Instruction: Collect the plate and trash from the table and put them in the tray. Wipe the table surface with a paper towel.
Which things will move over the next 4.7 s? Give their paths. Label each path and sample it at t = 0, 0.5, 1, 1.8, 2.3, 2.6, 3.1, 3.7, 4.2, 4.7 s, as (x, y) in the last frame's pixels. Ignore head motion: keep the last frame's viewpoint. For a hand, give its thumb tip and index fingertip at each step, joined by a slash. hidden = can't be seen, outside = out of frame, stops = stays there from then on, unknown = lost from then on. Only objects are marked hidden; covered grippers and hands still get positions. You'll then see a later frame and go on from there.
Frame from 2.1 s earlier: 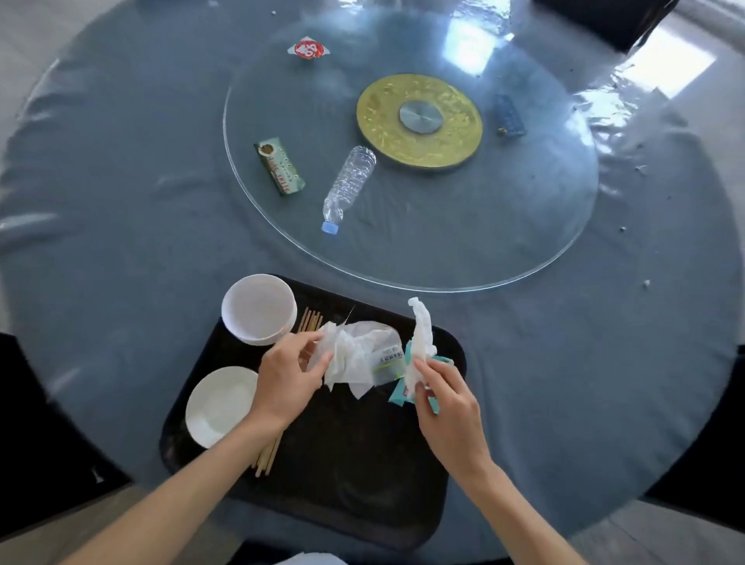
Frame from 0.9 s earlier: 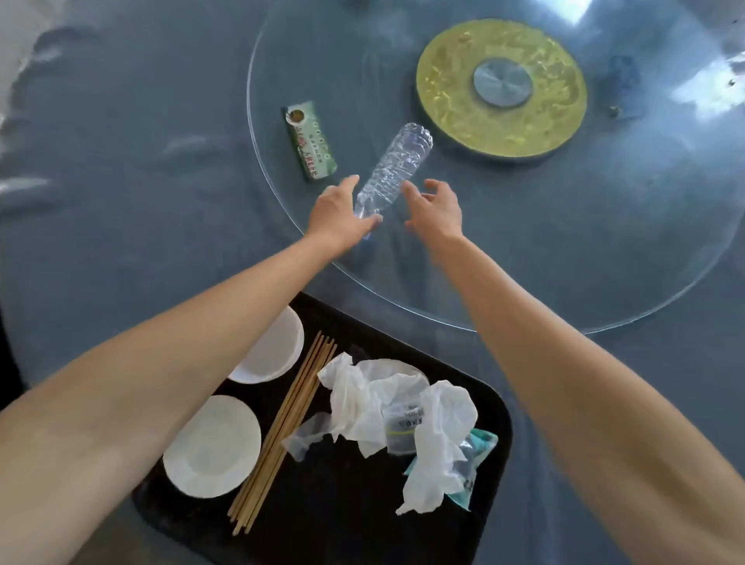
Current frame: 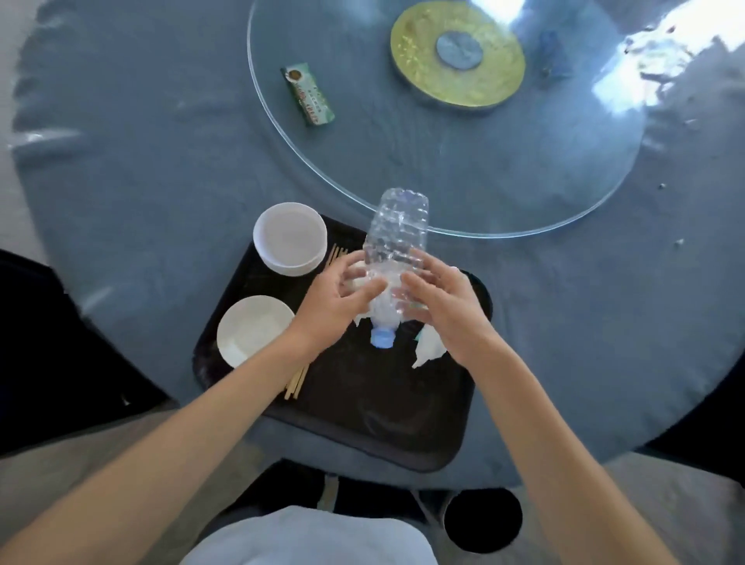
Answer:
clear plastic bottle with blue cap: (393, 259) (369, 394) (374, 402) stops
left hand: (386, 281)/(372, 254) (353, 414)/(351, 409) (351, 410)/(343, 443) outside unknown
right hand: (403, 276)/(402, 255) (384, 394)/(382, 375) (410, 387)/(410, 366) outside unknown

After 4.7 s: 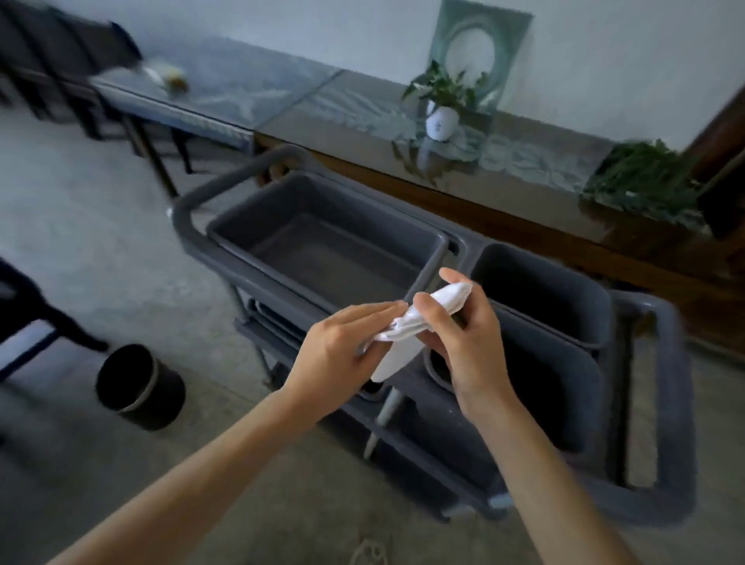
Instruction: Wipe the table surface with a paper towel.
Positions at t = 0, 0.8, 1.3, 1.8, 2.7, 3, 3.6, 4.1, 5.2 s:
white wiping towel: (417, 322) outside hidden hidden hidden hidden hidden hidden hidden

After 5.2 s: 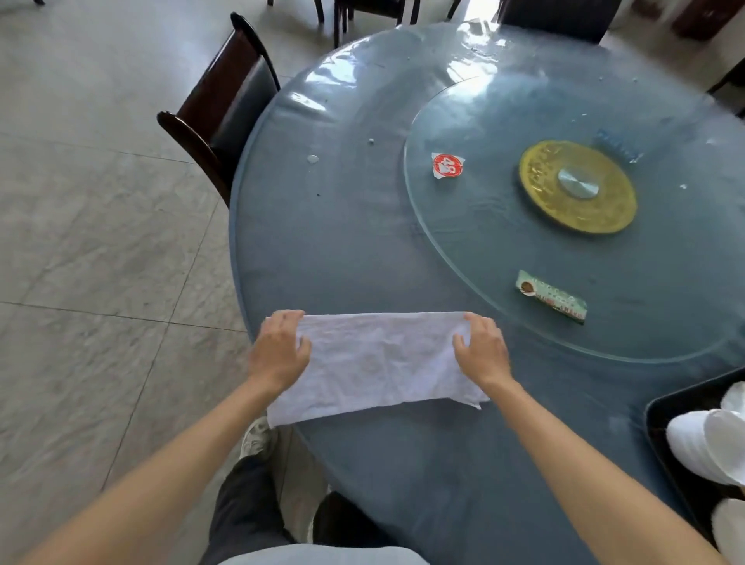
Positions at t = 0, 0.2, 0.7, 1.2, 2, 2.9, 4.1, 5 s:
white wiping towel: (378, 361) (374, 361) (360, 336) (332, 248) (325, 144) (359, 79) (413, 48) (469, 37)
left hand: (301, 340)/(297, 318) (371, 376)/(366, 344) (361, 360)/(349, 321) (329, 266)/(323, 237) (322, 151)/(324, 131) (351, 78)/(362, 68) (406, 44)/(422, 40) (456, 37)/(478, 33)
right hand: (459, 340)/(466, 322) (394, 368)/(394, 337) (364, 360)/(369, 321) (333, 267)/(342, 236) (322, 155)/(336, 135) (351, 82)/(372, 73) (405, 48)/(427, 47) (455, 41)/(482, 38)

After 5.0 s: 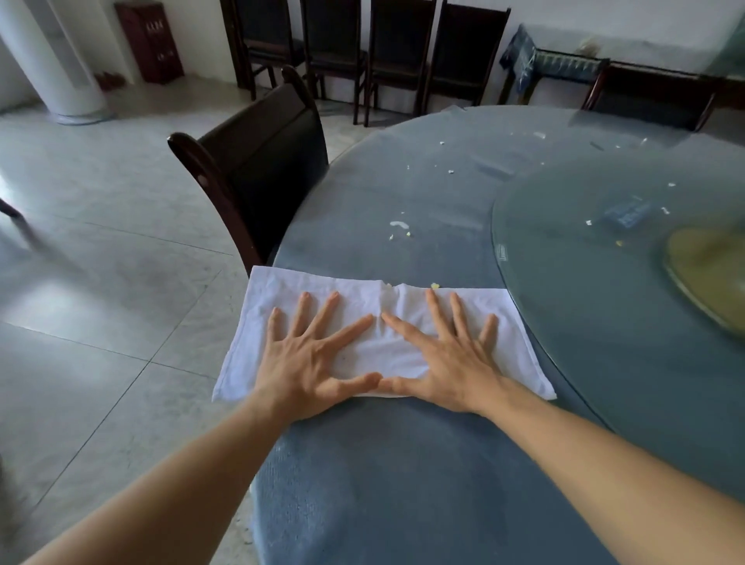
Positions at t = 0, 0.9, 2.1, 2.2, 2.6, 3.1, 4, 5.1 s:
white wiping towel: (382, 338) (377, 263) (412, 158) (419, 152) (432, 139) (456, 131) (513, 122) (569, 119)
left hand: (378, 375)/(370, 310) (375, 280)/(373, 238) (403, 160)/(416, 146) (409, 155)/(423, 142) (425, 144)/(440, 130) (447, 132)/(466, 124) (504, 119)/(527, 120) (560, 107)/(585, 118)
right hand: (377, 379)/(389, 308) (371, 284)/(393, 243) (402, 159)/(429, 151) (408, 151)/(435, 145) (422, 140)/(449, 134) (446, 131)/(474, 131) (503, 117)/(532, 124) (558, 123)/(588, 125)

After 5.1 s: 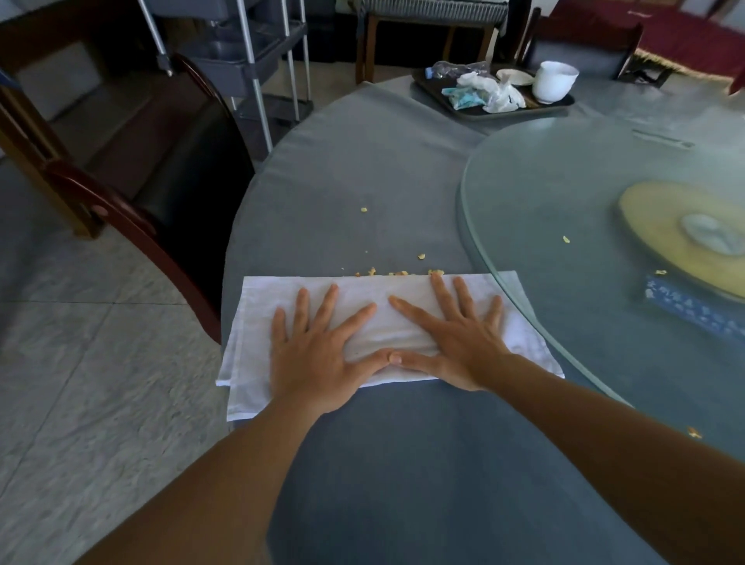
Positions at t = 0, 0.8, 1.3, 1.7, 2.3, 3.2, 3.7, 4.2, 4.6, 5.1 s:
white wiping towel: (384, 331) (351, 196) (361, 156) (376, 125) (369, 117) (373, 119) (379, 123) (379, 123) (382, 113) (387, 33)
left hand: (393, 354)/(371, 296) (351, 203)/(351, 182) (358, 161)/(362, 145) (369, 126)/(379, 117) (365, 122)/(377, 112) (360, 129)/(373, 123) (357, 128)/(374, 131) (390, 100)/(398, 107) (387, 97)/(381, 84) (403, 7)/(404, 15)
right hand: (394, 357)/(397, 297) (355, 208)/(371, 181) (359, 161)/(379, 144) (372, 132)/(393, 120) (364, 121)/(390, 115) (370, 130)/(392, 122) (378, 130)/(398, 135) (364, 116)/(367, 140) (367, 113)/(362, 116) (373, 36)/(384, 45)

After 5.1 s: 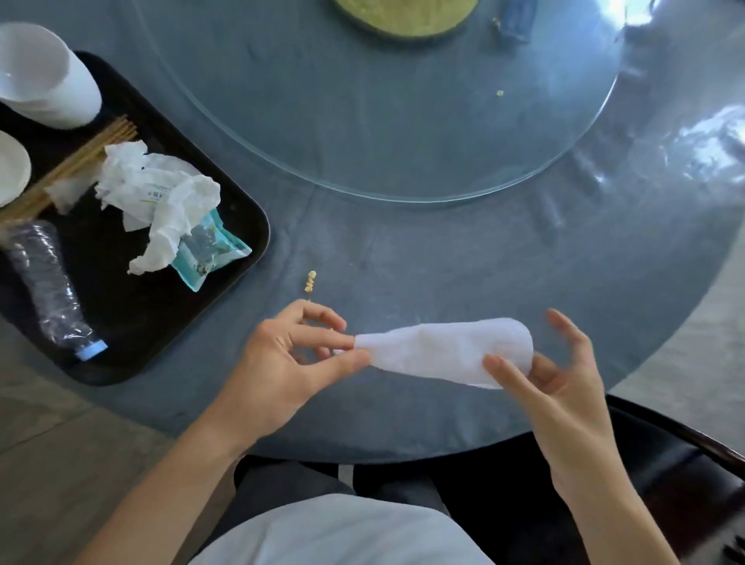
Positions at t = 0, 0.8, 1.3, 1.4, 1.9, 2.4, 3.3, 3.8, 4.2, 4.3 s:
white wiping towel: (442, 352) (436, 317) (437, 297) (429, 298) (428, 301) (428, 312) (392, 147) (372, 154) outside outside
left hand: (367, 359)/(362, 351) (386, 352)/(393, 352) (389, 268)/(388, 265) (387, 275)/(385, 263) (409, 307)/(416, 272) (401, 304)/(392, 300) (323, 129)/(313, 106) (294, 120)/(293, 94) (300, 89)/(295, 59) (298, 82)/(293, 53)
right hand: (492, 358)/(528, 318) (472, 377)/(468, 367) (485, 289)/(492, 272) (475, 291)/(485, 271) (449, 308)/(454, 274) (463, 309)/(478, 282) (382, 132)/(365, 117) (350, 156)/(342, 138) outside outside

